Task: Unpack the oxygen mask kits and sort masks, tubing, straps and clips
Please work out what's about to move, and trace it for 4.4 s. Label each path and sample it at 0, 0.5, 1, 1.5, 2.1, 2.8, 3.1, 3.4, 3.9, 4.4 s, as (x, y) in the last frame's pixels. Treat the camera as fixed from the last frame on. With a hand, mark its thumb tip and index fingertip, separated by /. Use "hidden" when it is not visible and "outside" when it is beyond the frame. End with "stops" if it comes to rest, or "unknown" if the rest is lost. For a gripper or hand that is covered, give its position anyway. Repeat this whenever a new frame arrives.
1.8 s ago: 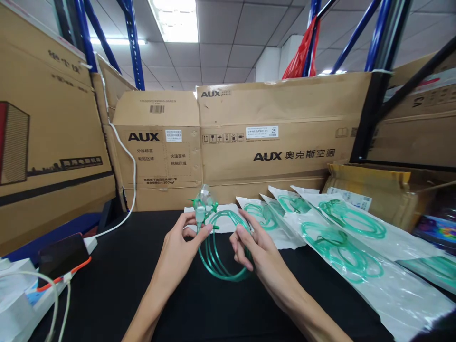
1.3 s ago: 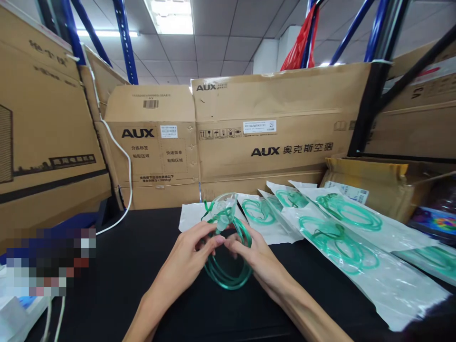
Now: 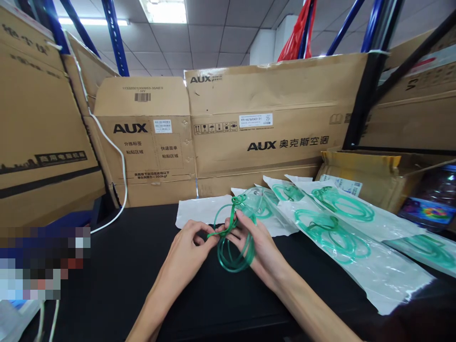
green oxygen mask with coiled tubing: (237, 233) (234, 246) (233, 241) (246, 240) (256, 239) (246, 253) (251, 257) (286, 270) (289, 273) (288, 274)
white and clear plastic pouch: (203, 212) (203, 212) (203, 212) (203, 212) (203, 212) (203, 212) (203, 212) (203, 212) (214, 216) (222, 233)
left hand: (216, 234)/(214, 236) (226, 245)/(220, 224) (220, 242)/(220, 218) (232, 246)/(243, 237) (255, 247)/(261, 242) (246, 265)/(247, 274) (247, 261)/(248, 273) (220, 228)/(223, 227) (217, 236)/(215, 234) (227, 267)/(224, 251)
right hand: (238, 210)/(234, 217) (238, 215)/(235, 232) (225, 222)/(226, 221) (227, 225)/(223, 226) (255, 200)/(253, 205) (234, 221)/(232, 230) (238, 223)/(238, 232) (263, 238)/(264, 242) (264, 241)/(265, 247) (266, 241)/(265, 247)

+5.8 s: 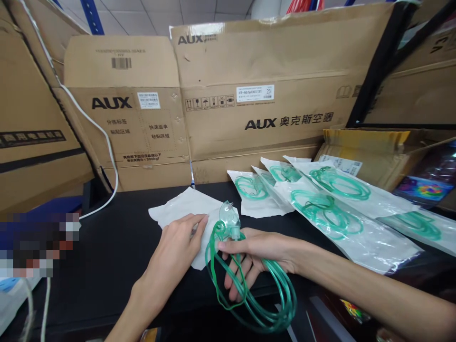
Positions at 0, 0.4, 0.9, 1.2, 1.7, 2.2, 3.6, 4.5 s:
green oxygen mask with coiled tubing: (246, 271) (245, 267) (242, 258) (245, 263) (245, 268) (239, 261) (229, 232) (193, 227)
white and clear plastic pouch: (191, 217) (195, 212) (189, 220) (187, 220) (184, 218) (186, 211) (184, 221) (189, 232)
left hand: (207, 219)/(213, 221) (210, 216)/(218, 213) (212, 219)/(220, 221) (206, 217)/(214, 208) (209, 219)/(216, 210) (218, 228)/(228, 219) (220, 225)/(228, 214) (236, 233)/(245, 220)
right hand: (216, 241)/(226, 256) (214, 244)/(233, 262) (222, 225)/(224, 230) (227, 231)/(227, 238) (223, 233)/(221, 223) (218, 229)/(227, 234) (248, 226)/(243, 231) (214, 240)/(211, 243)

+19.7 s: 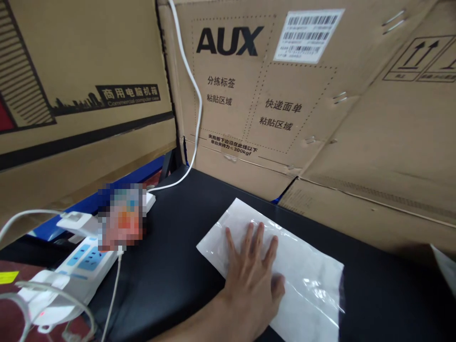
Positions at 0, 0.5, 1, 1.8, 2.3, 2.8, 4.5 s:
white and clear plastic pouch: (274, 271) (274, 235) (315, 251) (332, 259) stops
green oxygen mask with strap: hidden outside outside outside outside outside (233, 329)
coil of green tubing: hidden outside outside outside outside outside (230, 215)
left hand: (288, 276)/(281, 239) (336, 262)/(299, 221) (400, 287)/(348, 240) outside unknown

